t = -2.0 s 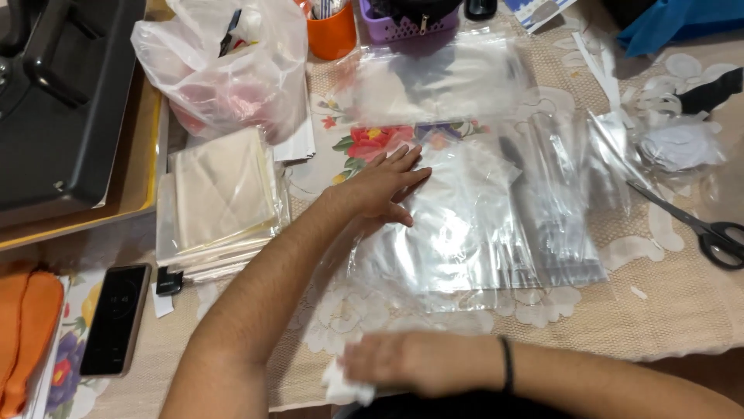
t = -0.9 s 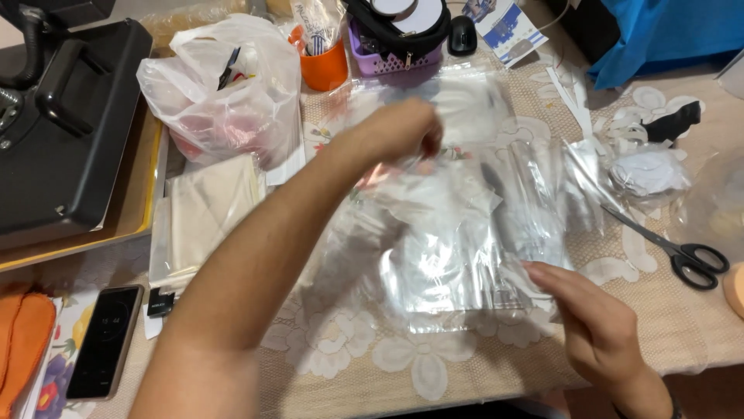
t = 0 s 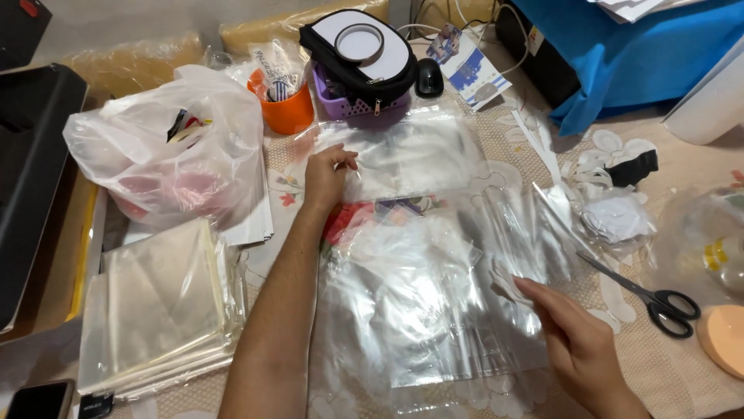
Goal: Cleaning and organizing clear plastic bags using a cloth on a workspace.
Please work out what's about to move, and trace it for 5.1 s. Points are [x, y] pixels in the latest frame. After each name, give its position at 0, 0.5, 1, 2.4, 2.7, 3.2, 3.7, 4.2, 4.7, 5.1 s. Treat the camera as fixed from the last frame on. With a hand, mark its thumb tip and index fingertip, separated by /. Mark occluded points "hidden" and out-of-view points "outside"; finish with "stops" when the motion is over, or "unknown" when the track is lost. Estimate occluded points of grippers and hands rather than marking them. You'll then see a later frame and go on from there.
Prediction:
white cloth: [508, 284] [434, 147] [357, 150] [391, 161] [456, 147] [362, 147] [512, 121] [447, 229] [455, 229] [469, 227]
clear plastic bag: hidden hidden hidden hidden hidden hidden hidden [382, 270] [347, 330] [354, 338]
left hand: [344, 168]/[358, 168] [366, 177]/[363, 169] [353, 184]/[365, 167] [362, 186]/[355, 164] [362, 187]/[355, 164] [363, 196]/[327, 146] [355, 171]/[327, 142] [393, 170]/[373, 172] [390, 409]/[398, 366] [392, 418]/[400, 378]
right hand: [540, 313]/[524, 282] [443, 150]/[431, 136] [362, 157]/[354, 136] [411, 175]/[401, 150] [455, 184]/[441, 157] [359, 170]/[347, 153] [518, 149]/[518, 102] [470, 235]/[463, 212] [478, 237]/[471, 209] [493, 236]/[489, 205]

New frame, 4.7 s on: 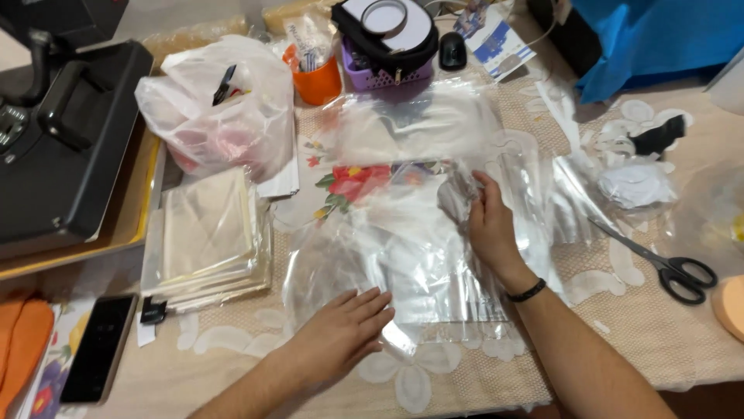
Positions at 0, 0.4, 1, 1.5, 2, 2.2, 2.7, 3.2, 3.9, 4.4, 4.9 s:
white cloth: [458, 192] [470, 189] [335, 340] [347, 301] [411, 191] [381, 266] [381, 271] [381, 275] [481, 201] [513, 169] [573, 143]
clear plastic bag: [349, 274] [349, 273] [324, 291] [324, 291] [324, 291] [324, 291] [324, 291] [324, 291] [365, 282] [411, 200] [414, 102]
left hand: [382, 345]/[393, 310] [382, 351]/[393, 319] [372, 405]/[394, 372] [370, 405]/[374, 369] [374, 417]/[372, 362] [344, 392]/[354, 349] [408, 226]/[412, 220] [395, 245]/[416, 223] [399, 250]/[402, 223] [422, 167]/[425, 168] [403, 73]/[404, 71]
right hand: [479, 200]/[475, 174] [492, 197]/[491, 168] [372, 352]/[338, 336] [385, 328]/[360, 310] [420, 199]/[424, 207] [436, 282]/[380, 255] [356, 280]/[366, 279] [411, 309]/[378, 280] [504, 223]/[496, 195] [527, 169]/[525, 152] [582, 164]/[587, 142]

